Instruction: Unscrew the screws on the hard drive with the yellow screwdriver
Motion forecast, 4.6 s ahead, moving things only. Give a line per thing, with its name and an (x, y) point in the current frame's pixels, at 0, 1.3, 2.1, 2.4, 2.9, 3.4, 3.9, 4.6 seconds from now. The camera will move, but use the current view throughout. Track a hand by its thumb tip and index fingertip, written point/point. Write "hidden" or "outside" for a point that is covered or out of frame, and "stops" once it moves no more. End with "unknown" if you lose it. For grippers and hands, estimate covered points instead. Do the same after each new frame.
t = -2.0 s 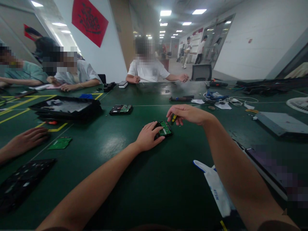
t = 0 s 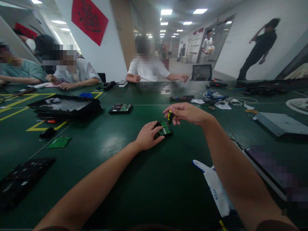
yellow and black screwdriver: (170, 117) (173, 118) (174, 118) (175, 120) (180, 121) (181, 122) (179, 121) (180, 120)
hard drive with green circuit board: (162, 129) (161, 129) (162, 130) (164, 130) (168, 132) stops
left hand: (163, 137)/(163, 127) (163, 137)/(163, 127) (164, 137)/(164, 128) (165, 139)/(166, 129) (169, 140)/(169, 130) stops
right hand: (169, 110)/(164, 114) (169, 112)/(167, 115) (168, 113)/(170, 114) (170, 112)/(170, 118) (173, 117)/(177, 117) (174, 114)/(175, 124) (173, 114)/(176, 118) (175, 113)/(179, 116)

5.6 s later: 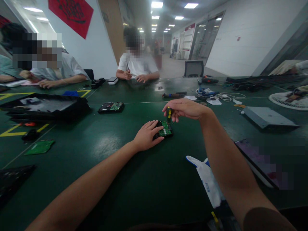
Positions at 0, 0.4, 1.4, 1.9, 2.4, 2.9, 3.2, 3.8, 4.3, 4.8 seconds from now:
right hand: (168, 106)/(165, 112) (167, 105)/(168, 107) (165, 103)/(166, 109) (163, 103)/(166, 112) (164, 112)/(163, 107) (166, 112)/(168, 111) (168, 114)/(166, 112) (166, 111)/(170, 112) (169, 112)/(168, 112) (168, 113)/(169, 113)

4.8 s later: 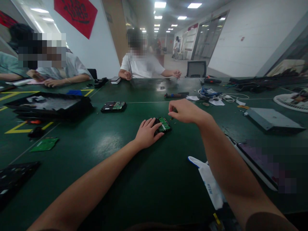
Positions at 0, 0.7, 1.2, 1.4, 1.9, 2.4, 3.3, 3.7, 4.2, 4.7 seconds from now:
right hand: (171, 113)/(171, 113) (171, 113)/(170, 111) (170, 112)/(173, 112) (172, 114)/(169, 112) (170, 112)/(170, 112) (170, 114)/(169, 111) (168, 114)/(167, 112) (170, 116)/(166, 111) (168, 115)/(167, 111) (169, 110)/(169, 103)

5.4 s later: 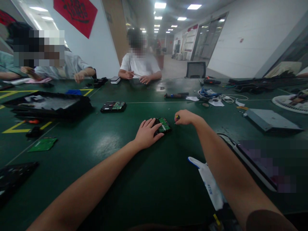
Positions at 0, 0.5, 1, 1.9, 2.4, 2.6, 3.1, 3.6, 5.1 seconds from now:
yellow and black screwdriver: (178, 117) (177, 118) (175, 114) (168, 119) (169, 118) (169, 120) (169, 119) (171, 111) (170, 107)
right hand: (178, 123)/(176, 121) (176, 121)/(176, 122) (174, 118)/(173, 118) (167, 124)/(165, 124) (167, 123)/(167, 123) (167, 124)/(167, 124) (167, 123)/(167, 123) (168, 114)/(168, 114) (166, 108)/(167, 106)

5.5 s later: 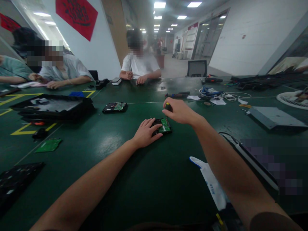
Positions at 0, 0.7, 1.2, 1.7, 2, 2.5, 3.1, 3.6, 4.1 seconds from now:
yellow and black screwdriver: (168, 108) (166, 107) (164, 107) (164, 106) (163, 106) (162, 108) (165, 107) (169, 106) (171, 111)
right hand: (164, 110)/(164, 108) (165, 109)/(160, 104) (164, 110)/(158, 104) (162, 110)/(160, 105) (161, 109)/(158, 104) (158, 109)/(158, 105) (161, 108)/(159, 102) (167, 105)/(164, 103) (162, 101)/(165, 109)

